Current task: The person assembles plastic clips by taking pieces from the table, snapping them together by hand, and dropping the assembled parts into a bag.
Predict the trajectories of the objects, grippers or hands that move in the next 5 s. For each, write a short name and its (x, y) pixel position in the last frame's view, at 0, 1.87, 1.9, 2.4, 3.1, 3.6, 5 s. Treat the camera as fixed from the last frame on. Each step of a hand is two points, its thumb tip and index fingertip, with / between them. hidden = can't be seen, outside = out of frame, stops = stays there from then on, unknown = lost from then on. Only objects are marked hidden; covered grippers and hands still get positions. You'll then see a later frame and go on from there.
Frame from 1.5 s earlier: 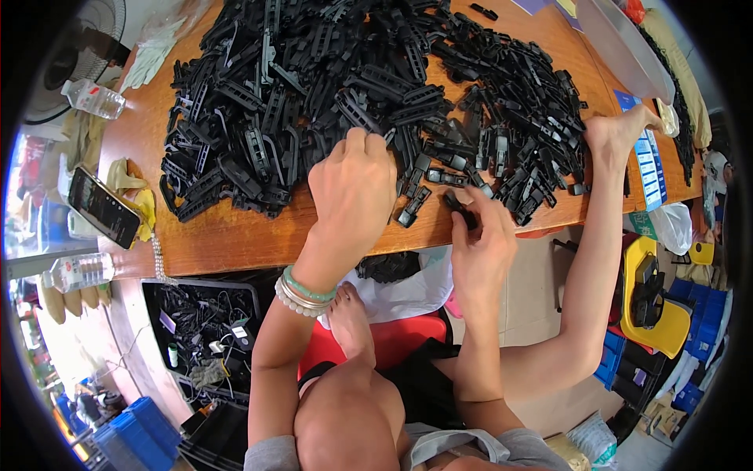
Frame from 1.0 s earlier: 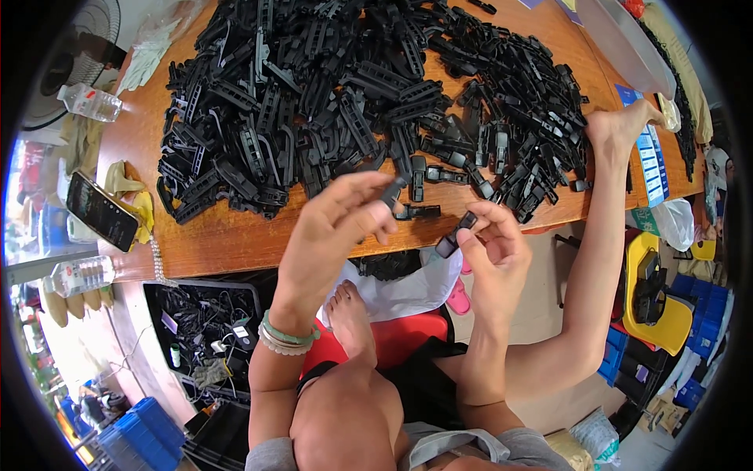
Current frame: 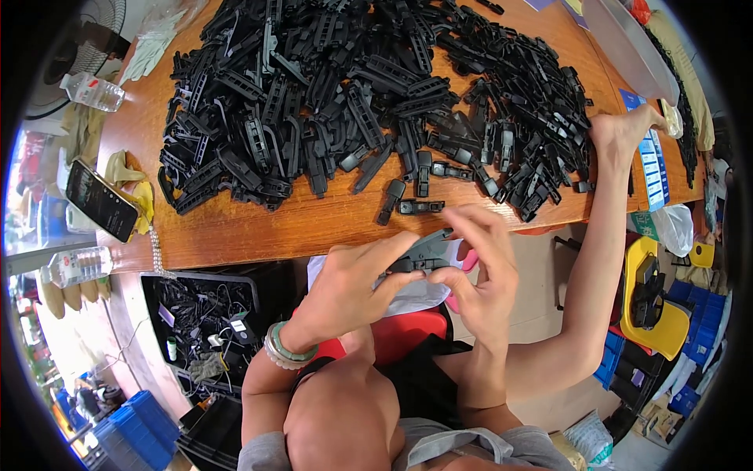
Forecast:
long black plastic clip body: (374, 165) (399, 253) (406, 248) (417, 242) (424, 254) (420, 252) hidden
small black plastic clip lever: (421, 206) (417, 265) (417, 261) (421, 258) (424, 267) (424, 260) hidden
long black plastic clip body: hidden (405, 157) (405, 157) (405, 157) (405, 157) (405, 157) (422, 226)
small black plastic clip lever: (391, 201) (391, 201) (391, 201) (391, 201) (391, 201) (391, 201) (421, 240)
left hand: (413, 276)/(415, 234) (386, 248)/(398, 232) (391, 248)/(401, 232) (414, 275)/(411, 230) (420, 280)/(420, 242) (418, 274)/(421, 237) (410, 230)/(417, 216)
right hand: (428, 268)/(439, 223) (427, 264)/(429, 248) (427, 263)/(429, 248) (427, 260)/(432, 249) (428, 265)/(440, 233) (429, 262)/(437, 239) (439, 247)/(440, 236)

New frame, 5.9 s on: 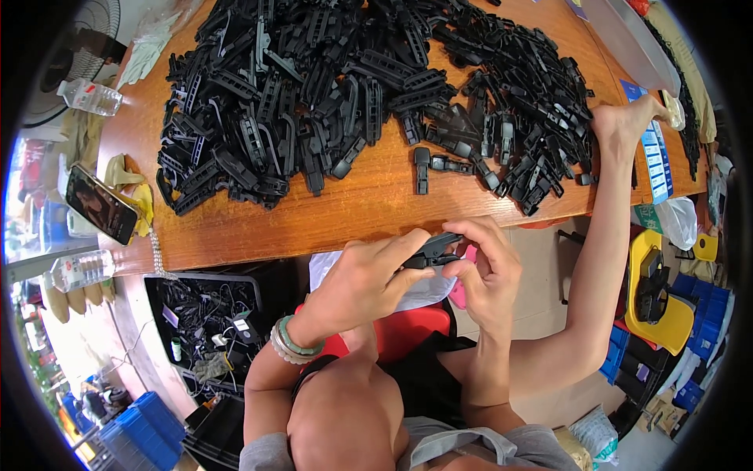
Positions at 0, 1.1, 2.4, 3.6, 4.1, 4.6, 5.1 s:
long black plastic clip body: hidden hidden hidden (397, 222) (434, 231) (427, 238) (434, 246)
small black plastic clip lever: hidden hidden (400, 202) (434, 251) (432, 251) (430, 253) (436, 259)
left hand: (426, 274)/(426, 234) (424, 272)/(425, 240) (339, 119)/(327, 113) (389, 209)/(386, 190) (410, 229)/(421, 221) (420, 270)/(417, 231) (420, 276)/(418, 238)
right hand: (437, 263)/(449, 223) (436, 256)/(442, 235) (408, 216)/(419, 197) (446, 258)/(445, 243) (437, 253)/(439, 242) (442, 252)/(446, 243) (437, 254)/(445, 219)

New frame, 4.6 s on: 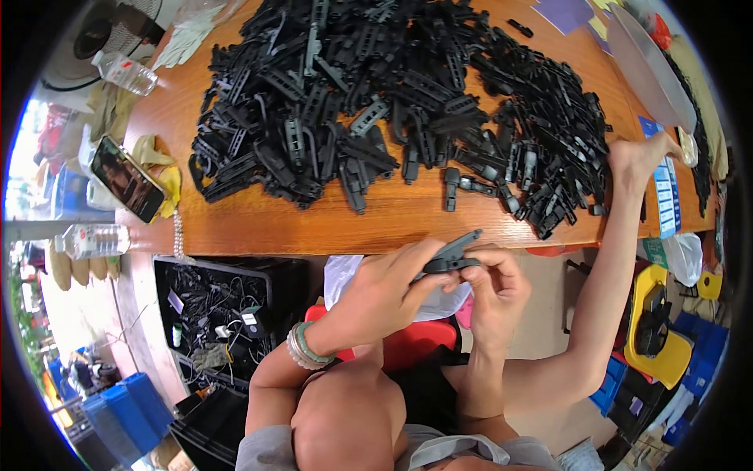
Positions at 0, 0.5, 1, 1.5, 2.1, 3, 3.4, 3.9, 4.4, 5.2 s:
long black plastic clip body: hidden hidden hidden hidden hidden (432, 166) (450, 228) (451, 241) (454, 257) (425, 262)
small black plastic clip lever: (451, 188) (451, 188) (451, 188) (451, 188) (451, 188) (464, 227) (454, 244) (458, 253) (458, 266) (445, 268)
left hand: (441, 279)/(442, 243) (439, 286)/(442, 250) (445, 285)/(441, 250) (449, 289)/(444, 251) (452, 285)/(449, 249) (413, 169)/(417, 163) (439, 234)/(447, 228) (441, 266)/(445, 227) (442, 279)/(451, 244) (416, 257)/(423, 231)
right hand: (462, 265)/(467, 258) (458, 267)/(468, 235) (458, 259)/(463, 232) (475, 265)/(458, 240) (469, 256)/(464, 242) (468, 233)/(476, 218) (466, 252)/(463, 228) (457, 257)/(473, 228) (450, 273)/(466, 240) (445, 279)/(451, 251)

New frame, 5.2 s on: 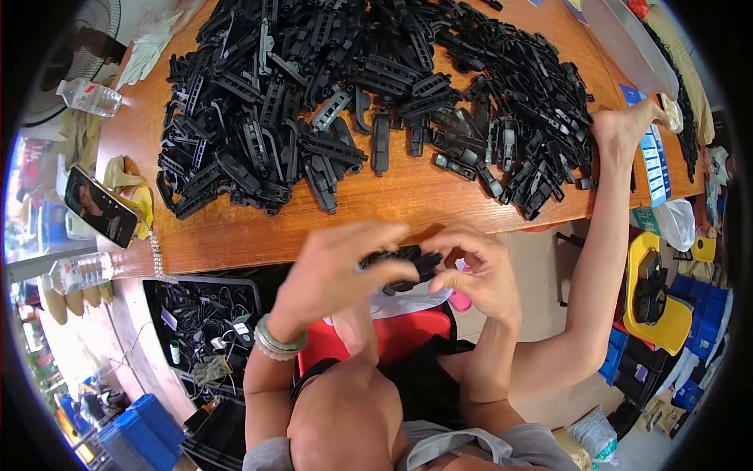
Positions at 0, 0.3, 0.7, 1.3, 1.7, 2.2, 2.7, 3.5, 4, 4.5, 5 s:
long black plastic clip body: hidden hidden (396, 178) (436, 243) (436, 258) (441, 262) (443, 268) (445, 262) hidden hidden hidden
small black plastic clip lever: (454, 167) (457, 173) (453, 195) (444, 259) (441, 273) (448, 275) (452, 279) (450, 270) hidden hidden hidden
small black plastic clip lever: hidden hidden hidden hidden hidden hidden hidden hidden hidden (459, 177) (453, 249)
left hand: (393, 254)/(396, 226) (328, 164)/(335, 145) (384, 181)/(390, 164) (435, 268)/(441, 239) (426, 285)/(432, 245) (431, 290)/(435, 250) (436, 295)/(440, 255) (434, 283)/(443, 246) (445, 116)/(451, 94) (398, 136)/(413, 111) (398, 217)/(406, 217)
right hand: (426, 272)/(429, 243) (463, 176)/(468, 166) (465, 204)/(465, 188) (446, 259)/(455, 245) (434, 275)/(454, 230) (438, 279)/(451, 242) (446, 279)/(454, 247) (443, 268)/(455, 249) (477, 178)/(481, 170) (458, 170)/(461, 160) (465, 256)/(463, 237)

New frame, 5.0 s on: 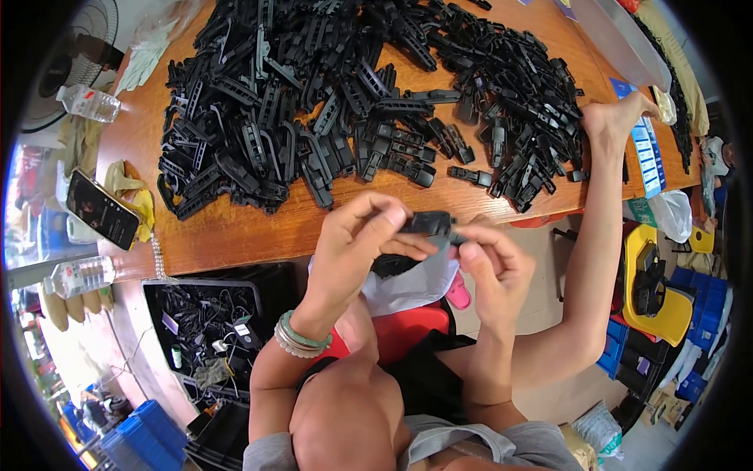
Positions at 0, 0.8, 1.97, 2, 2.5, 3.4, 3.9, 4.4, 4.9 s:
long black plastic clip body: (424, 224) (434, 240) (433, 247) (433, 247) hidden hidden hidden hidden hidden
small black plastic clip lever: (449, 240) (439, 252) (437, 255) (436, 255) hidden hidden hidden hidden hidden
long black plastic clip body: hidden hidden hidden hidden hidden (433, 202) (456, 220) (457, 227) (431, 244)
small black plastic clip lever: (469, 177) (469, 177) (469, 177) (469, 177) (469, 177) (467, 232) (462, 242) (467, 244) (442, 255)
left hand: (396, 211)/(404, 211) (433, 266)/(428, 229) (428, 272)/(429, 239) (429, 273)/(430, 239) (408, 119)/(410, 112) (435, 210)/(430, 186) (451, 217)/(461, 201) (446, 256)/(452, 211) (438, 271)/(435, 231)
right hand: (461, 246)/(458, 229) (450, 252)/(457, 220) (439, 259)/(444, 238) (439, 259)/(445, 239) (473, 194)/(479, 182) (475, 228)/(476, 216) (476, 248)/(468, 230) (467, 248)/(469, 240) (450, 256)/(456, 230)

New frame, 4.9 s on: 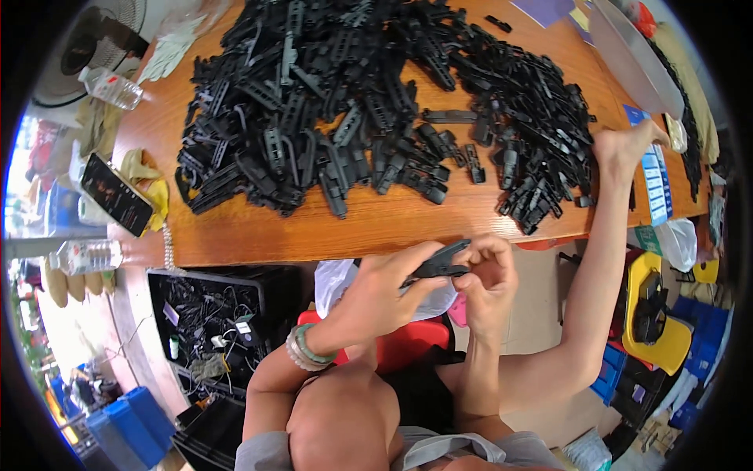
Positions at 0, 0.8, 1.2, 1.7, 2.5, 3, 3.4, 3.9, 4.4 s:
long black plastic clip body: hidden hidden hidden hidden (433, 228) (442, 249) (448, 251) (431, 256) hidden
small black plastic clip lever: hidden hidden hidden (441, 184) (438, 243) (448, 260) (450, 259) (435, 262) hidden
left hand: (442, 286)/(442, 246) (436, 286)/(440, 253) (383, 164)/(391, 151) (373, 114)/(383, 100) (431, 251)/(433, 222) (432, 274)/(435, 236) (433, 273)/(437, 239) (420, 275)/(426, 244) (356, 124)/(357, 101)
right hand: (455, 272)/(463, 247) (444, 273)/(451, 251) (437, 207)/(444, 196) (447, 195)/(453, 179) (452, 246)/(457, 230) (441, 263)/(455, 225) (445, 260)/(454, 234) (443, 264)/(446, 240) (449, 193)/(453, 183)

